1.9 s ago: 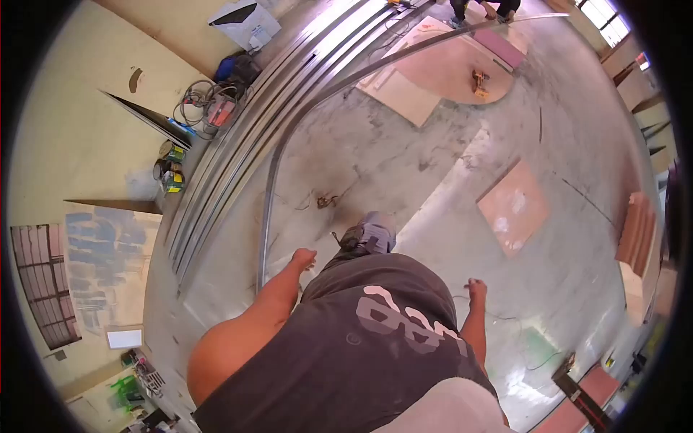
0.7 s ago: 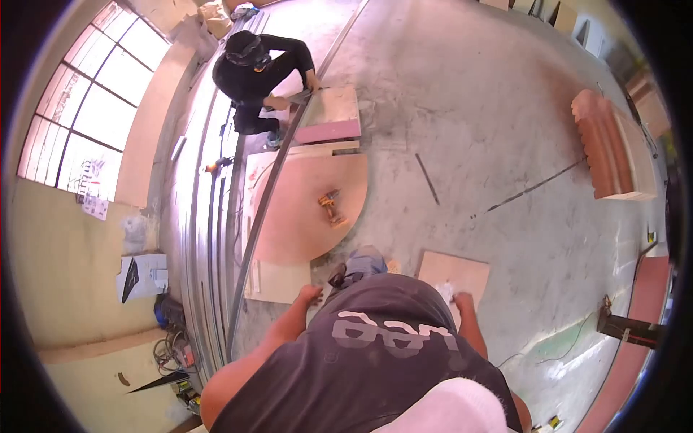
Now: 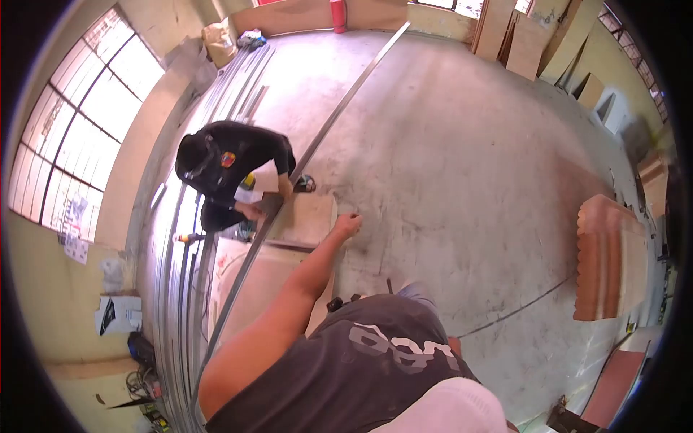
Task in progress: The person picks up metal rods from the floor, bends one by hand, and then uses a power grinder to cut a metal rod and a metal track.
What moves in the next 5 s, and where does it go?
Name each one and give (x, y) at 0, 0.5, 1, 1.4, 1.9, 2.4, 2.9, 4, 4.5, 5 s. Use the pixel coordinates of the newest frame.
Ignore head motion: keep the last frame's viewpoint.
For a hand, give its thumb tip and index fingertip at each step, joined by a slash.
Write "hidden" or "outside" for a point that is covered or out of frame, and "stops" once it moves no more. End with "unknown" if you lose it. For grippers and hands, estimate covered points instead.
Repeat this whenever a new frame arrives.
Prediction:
left hand: (360, 218)/(360, 222) (354, 210)/(353, 216) (353, 137)/(352, 144) (358, 44)/(357, 49) (335, 34)/(332, 39) (322, 44)/(321, 49) (291, 52)/(292, 56) (230, 82)/(234, 84) (184, 119)/(187, 120) (166, 124)/(168, 124)
right hand: (441, 343)/(440, 342) (482, 190)/(483, 196) (442, 103)/(441, 105) (431, 84)/(431, 88) (405, 37)/(404, 40) (395, 57)/(395, 60) (347, 16)/(349, 18) (204, 67)/(204, 69) (201, 70)/(204, 70) (171, 86)/(173, 87)

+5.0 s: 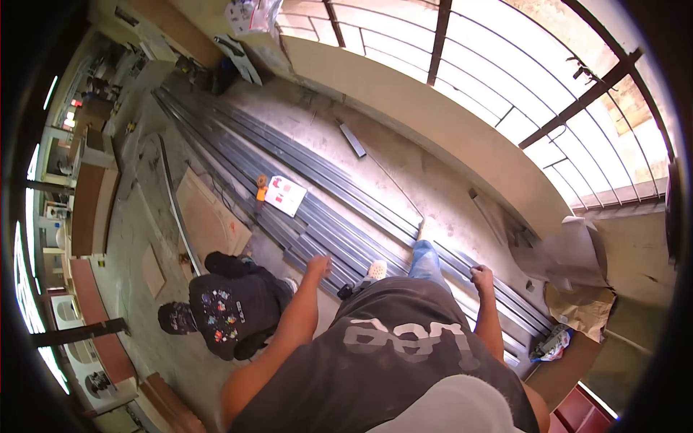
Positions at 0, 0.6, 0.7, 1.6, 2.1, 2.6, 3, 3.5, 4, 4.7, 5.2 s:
left hand: (330, 257)/(329, 259) (342, 260)/(340, 263) (355, 227)/(354, 231) (358, 193)/(356, 195) (403, 127)/(400, 131) (405, 138)/(402, 143) (402, 139)/(401, 144) (378, 148)/(377, 151) (352, 134)/(353, 138) (414, 107)/(410, 111) (452, 111)/(448, 114)
right hand: (470, 270)/(471, 269) (573, 95)/(588, 90) (571, 89)/(585, 83) (562, 87)/(568, 95) (561, 87)/(565, 91) (561, 85)/(564, 87) (557, 88)/(563, 85) (539, 66)/(547, 71) (540, 66)/(543, 74) (535, 61)/(546, 78) (539, 62)/(549, 78)

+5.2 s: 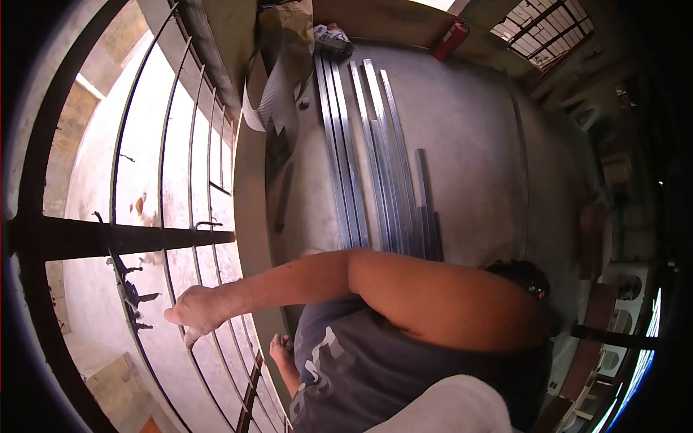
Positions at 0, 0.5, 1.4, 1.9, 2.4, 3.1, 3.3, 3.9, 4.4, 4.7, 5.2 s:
left hand: (277, 335)/(279, 334) (289, 344)/(292, 343) (329, 378)/(331, 374) (400, 380)/(400, 376) (396, 379)/(396, 377) (405, 426)/(404, 422) outside outside/(389, 431) (404, 396)/(407, 395) stops
right hand: (194, 349)/(188, 317) (191, 349)/(185, 320) (197, 318)/(181, 316) outside (328, 432)/(322, 428) outside outside outside (343, 399)/(339, 395) (327, 394)/(322, 392) (326, 403)/(318, 406)

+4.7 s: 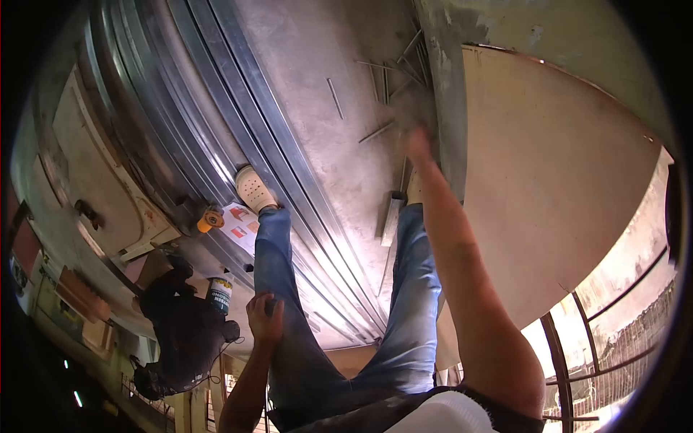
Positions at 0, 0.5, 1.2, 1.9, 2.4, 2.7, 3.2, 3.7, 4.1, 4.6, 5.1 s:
bunch of short metal rods: (379, 80) (379, 80) (379, 80) (368, 83) (341, 93) (341, 93) (351, 102) (310, 205) (308, 205) (304, 196) (303, 190)
left hand: (279, 305)/(270, 298) (272, 301)/(270, 295) (278, 301)/(274, 293) (277, 301)/(273, 292) (274, 300)/(270, 292) (276, 301)/(273, 292) (276, 304)/(274, 295) (294, 210)/(288, 203) (318, 212)/(320, 211) (316, 206)/(321, 214) (316, 199)/(317, 212)
right hand: (406, 129)/(413, 124) (407, 86)/(428, 76) (420, 99)/(436, 84) (370, 92)/(374, 82) (350, 106)/(354, 103) (343, 108)/(344, 106) (340, 118)/(342, 112) (313, 227)/(313, 222) (388, 97)/(393, 92) (380, 104)/(382, 96) (375, 101)/(380, 97)

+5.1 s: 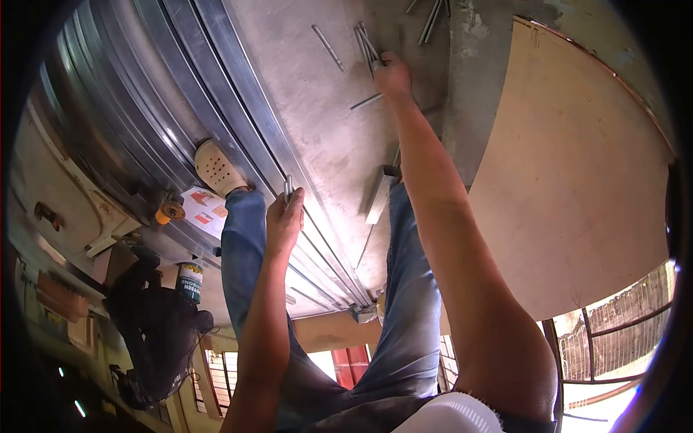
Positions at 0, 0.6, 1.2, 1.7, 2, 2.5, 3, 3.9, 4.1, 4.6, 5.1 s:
bunch of short metal rods: (289, 191) (287, 189) (277, 190) (271, 198) (216, 287) outside outside hidden hidden hidden (227, 432)
left hand: (300, 188)/(301, 205) (297, 186)/(302, 195) (281, 186)/(285, 176) (288, 192)/(290, 201) (175, 273)/(214, 295) unknown
right hand: (375, 60)/(380, 55) (364, 73)/(364, 70) (324, 175)/(322, 168) (412, 160)/(422, 147) (455, 259)/(457, 246) (481, 283)/(482, 259) (514, 362)/(538, 339) unknown

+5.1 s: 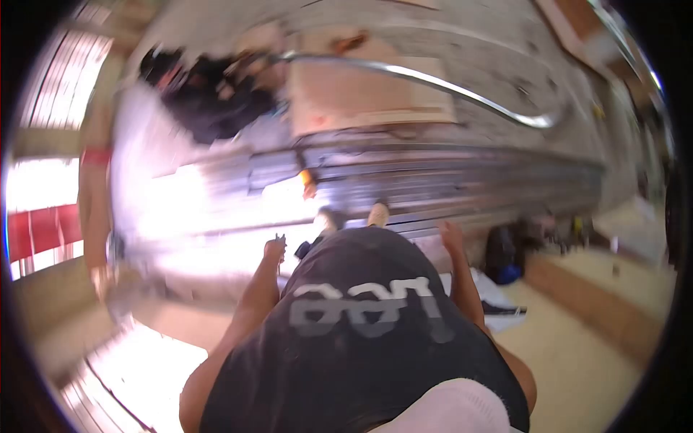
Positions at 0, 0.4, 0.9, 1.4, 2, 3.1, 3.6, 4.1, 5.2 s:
bunch of short metal rods: (279, 244) (286, 273) (286, 271) (275, 248) (287, 265) (261, 250) (273, 263) (280, 269) (284, 251)
left hand: (284, 236)/(286, 246) (283, 261)/(287, 263) (282, 258)/(289, 262) (282, 240)/(282, 253) (285, 256)/(289, 258) (266, 239)/(264, 255) (275, 248)/(276, 255) (285, 261)/(289, 263) (290, 247)/(287, 245)
right hand: (440, 224)/(442, 222) (436, 238)/(443, 233) (462, 140)/(469, 142) unknown

